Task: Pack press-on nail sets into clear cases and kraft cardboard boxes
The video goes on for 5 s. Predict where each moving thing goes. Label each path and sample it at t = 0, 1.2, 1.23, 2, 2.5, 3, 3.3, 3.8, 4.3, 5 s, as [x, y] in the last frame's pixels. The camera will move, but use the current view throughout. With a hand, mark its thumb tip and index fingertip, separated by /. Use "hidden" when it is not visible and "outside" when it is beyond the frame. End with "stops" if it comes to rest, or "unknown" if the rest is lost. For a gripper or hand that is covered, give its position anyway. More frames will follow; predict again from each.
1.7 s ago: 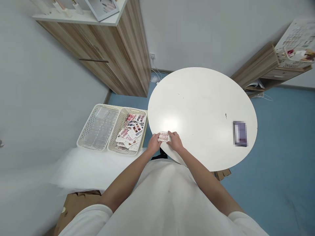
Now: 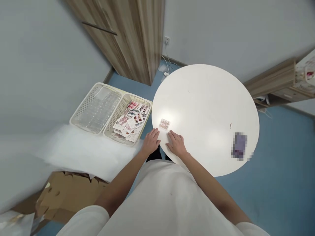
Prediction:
clear hinged plastic case: hidden hidden hidden [102, 96] [100, 96] [110, 143] [137, 153] [199, 159] [215, 152] [217, 150]
left hand: [160, 140]/[160, 132] [107, 160]/[107, 151] [106, 158]/[107, 149] [104, 100]/[99, 99] [105, 100]/[100, 99] [106, 144]/[105, 139] [132, 159]/[129, 152] [193, 160]/[185, 137] [211, 150]/[206, 141] [214, 156]/[208, 149]
right hand: [168, 143]/[168, 134] [122, 142]/[118, 139] [122, 139]/[118, 136] [109, 99]/[106, 91] [106, 104]/[104, 95] [118, 152]/[115, 140] [147, 167]/[151, 152] [209, 158]/[209, 146] [225, 154]/[222, 152] [220, 158]/[223, 151]

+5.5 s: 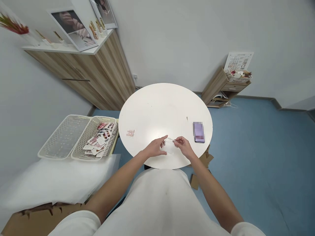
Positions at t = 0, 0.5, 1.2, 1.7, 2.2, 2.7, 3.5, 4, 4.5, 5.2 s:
clear hinged plastic case: [169, 144] [172, 145] [175, 143] [176, 144] [174, 147] [170, 146] [168, 147] [167, 141] stops
left hand: [167, 155]/[169, 136] [171, 153]/[170, 139] [176, 151]/[171, 138] [177, 153]/[173, 139] [172, 153]/[169, 146] [169, 154]/[167, 148] [164, 155]/[160, 149] [164, 152]/[161, 144] [164, 151]/[161, 144] [153, 151]/[153, 145]
right hand: [176, 143]/[176, 141] [176, 154]/[175, 141] [179, 151]/[178, 140] [179, 150]/[179, 140] [178, 147]/[177, 142] [177, 141]/[173, 141] [173, 154]/[173, 147] [171, 150]/[170, 144] [170, 150]/[169, 145] [170, 148]/[172, 140]

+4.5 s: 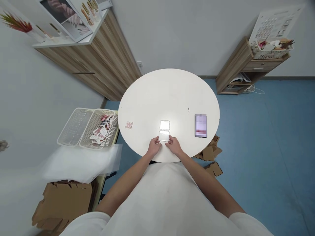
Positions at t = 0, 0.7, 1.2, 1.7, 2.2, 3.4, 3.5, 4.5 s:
pink press-on nail card: [128, 125] [128, 125] [128, 125] [130, 127] [132, 129] [164, 136] [164, 135] [155, 141]
clear hinged plastic case: [164, 134] [164, 133] [164, 133] [164, 133] [164, 133] [164, 133] [164, 133] [155, 138]
left hand: [161, 145]/[158, 137] [150, 144]/[150, 137] [125, 132]/[124, 123] [127, 131]/[128, 123] [129, 134]/[131, 125] [160, 142]/[161, 133] [159, 142]/[161, 133] [153, 139]/[151, 138]
right hand: [166, 144]/[167, 138] [166, 142]/[169, 134] [134, 134]/[136, 125] [134, 132]/[135, 124] [137, 134]/[138, 125] [166, 143]/[166, 133] [166, 143]/[166, 133] [160, 144]/[162, 135]

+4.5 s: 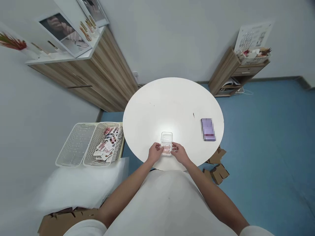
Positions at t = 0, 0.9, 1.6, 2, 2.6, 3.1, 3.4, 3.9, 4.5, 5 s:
pink press-on nail card: [166, 149] [160, 159] [173, 154] [175, 152] [173, 151] [152, 148] [136, 143] [130, 136] [130, 133] [130, 133]
clear hinged plastic case: [166, 147] [160, 156] [173, 153] [175, 152] [173, 151] [152, 148] [136, 143] [130, 135] [130, 133] [130, 133]
left hand: [164, 148]/[161, 147] [154, 156]/[155, 154] [166, 153]/[165, 151] [169, 154]/[168, 150] [172, 156]/[171, 153] [150, 153]/[151, 149] [135, 148]/[135, 143] [131, 141]/[129, 135] [132, 143]/[125, 136] [135, 166]/[133, 161]
right hand: [172, 152]/[172, 143] [167, 152]/[166, 146] [182, 154]/[179, 148] [182, 155]/[180, 148] [178, 152]/[177, 146] [157, 149]/[160, 145] [139, 145]/[143, 140] [131, 139]/[136, 132] [133, 142]/[140, 133] [143, 157]/[146, 148]

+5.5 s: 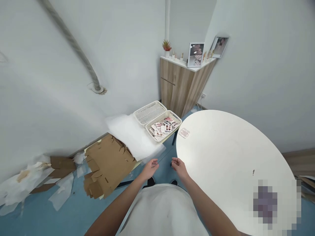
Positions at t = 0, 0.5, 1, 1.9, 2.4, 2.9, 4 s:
white foam wrapping sheet: [133, 136] [133, 136] [133, 136] [132, 138] [128, 133] [134, 137] [200, 154]
left hand: [160, 165]/[159, 161] [139, 160]/[139, 156] [130, 141]/[129, 138] [134, 140]/[132, 140] [134, 137]/[134, 140] [139, 143]/[136, 139] [188, 152]/[188, 151]
right hand: [173, 163]/[173, 159] [147, 160]/[148, 158] [142, 149]/[142, 146] [140, 145]/[141, 140] [133, 146]/[137, 136] [148, 141]/[148, 135] [216, 171]/[213, 168]

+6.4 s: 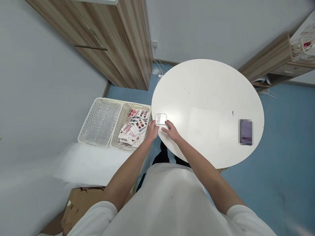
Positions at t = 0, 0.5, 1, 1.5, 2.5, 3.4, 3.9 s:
pink press-on nail card: [161, 119] [186, 130] [202, 145] [201, 143] [200, 143] [202, 145] [200, 147]
clear hinged plastic case: [161, 119] [187, 129] [202, 144] [201, 142] [200, 143] [202, 145] [200, 147]
left hand: [157, 126]/[156, 120] [180, 137]/[180, 130] [197, 152]/[197, 143] [195, 152]/[196, 143] [196, 155]/[201, 147] [196, 155]/[200, 150] [194, 157]/[199, 147]
right hand: [162, 128]/[165, 121] [190, 140]/[191, 133] [208, 155]/[204, 148] [206, 156]/[203, 147] [205, 150]/[200, 144] [201, 154]/[202, 144] [204, 156]/[203, 149]

